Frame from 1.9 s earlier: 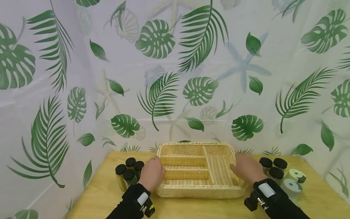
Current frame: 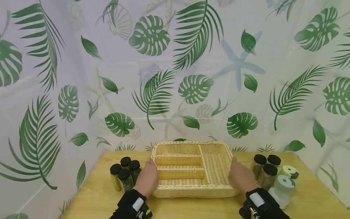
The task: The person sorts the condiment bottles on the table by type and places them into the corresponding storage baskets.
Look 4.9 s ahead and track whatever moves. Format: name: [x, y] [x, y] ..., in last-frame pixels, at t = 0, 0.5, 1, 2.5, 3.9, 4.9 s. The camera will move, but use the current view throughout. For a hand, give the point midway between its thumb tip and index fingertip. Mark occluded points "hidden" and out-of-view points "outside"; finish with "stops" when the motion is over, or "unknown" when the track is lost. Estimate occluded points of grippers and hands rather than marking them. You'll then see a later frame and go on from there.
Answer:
divided wicker basket: [193, 170] [194, 174] [194, 178] [196, 191] stops
left hand: [161, 161] [160, 163] [159, 167] [154, 180] [155, 182] [155, 189]
right hand: [235, 159] [236, 162] [237, 166] [242, 180] [243, 182] [250, 154]

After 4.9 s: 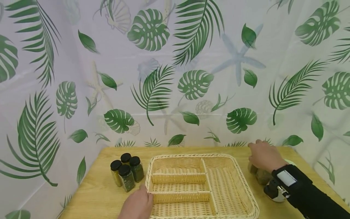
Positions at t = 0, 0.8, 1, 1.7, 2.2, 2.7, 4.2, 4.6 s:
black-lidded jar of tan spice: [253, 167] [253, 162] [252, 162] [247, 152] [237, 145] [218, 148] [167, 162] [162, 163]
right hand: [249, 149] [253, 150] [252, 150] [246, 143] [235, 135] [219, 139] [172, 155] [167, 156]

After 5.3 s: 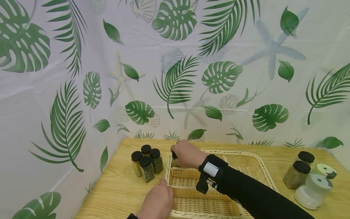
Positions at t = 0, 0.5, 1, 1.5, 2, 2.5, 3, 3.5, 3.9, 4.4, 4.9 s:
black-lidded jar of grayish spice: [296, 175] [296, 175] [296, 175] [296, 175] [296, 175] [296, 175] [296, 175] [303, 176] [301, 175] [295, 168] [287, 158]
right hand: [180, 153] [179, 152] [195, 150] [220, 150] [248, 153] [269, 155] [286, 157] [292, 160] [293, 162] [286, 158] [275, 148]

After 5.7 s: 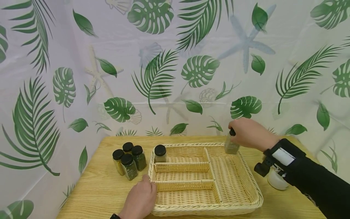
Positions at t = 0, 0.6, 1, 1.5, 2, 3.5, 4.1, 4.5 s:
black-lidded jar of grayish spice: [232, 142] [211, 143] [200, 145] [189, 152] [185, 154] stops
right hand: [234, 134] [215, 135] [204, 136] [193, 143] [188, 147] [186, 148] [206, 143] [231, 140]

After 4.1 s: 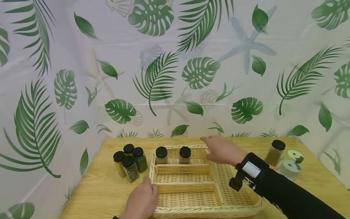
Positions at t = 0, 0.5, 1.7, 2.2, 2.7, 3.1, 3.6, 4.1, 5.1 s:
black-lidded jar of brown spice: [275, 153] [275, 153] [275, 153] [272, 152] [270, 151] [264, 143] [255, 140] [241, 140] [205, 146]
right hand: [207, 145] [232, 142] [269, 140] unknown

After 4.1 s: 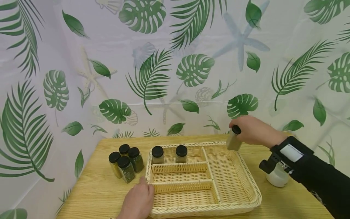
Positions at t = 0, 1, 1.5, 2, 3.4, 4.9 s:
black-lidded jar of brown spice: [235, 138] [200, 145] [196, 150] [196, 153] [196, 154] [199, 153]
right hand: [233, 131] [204, 136] [201, 141] [200, 145] [199, 148] [236, 148]

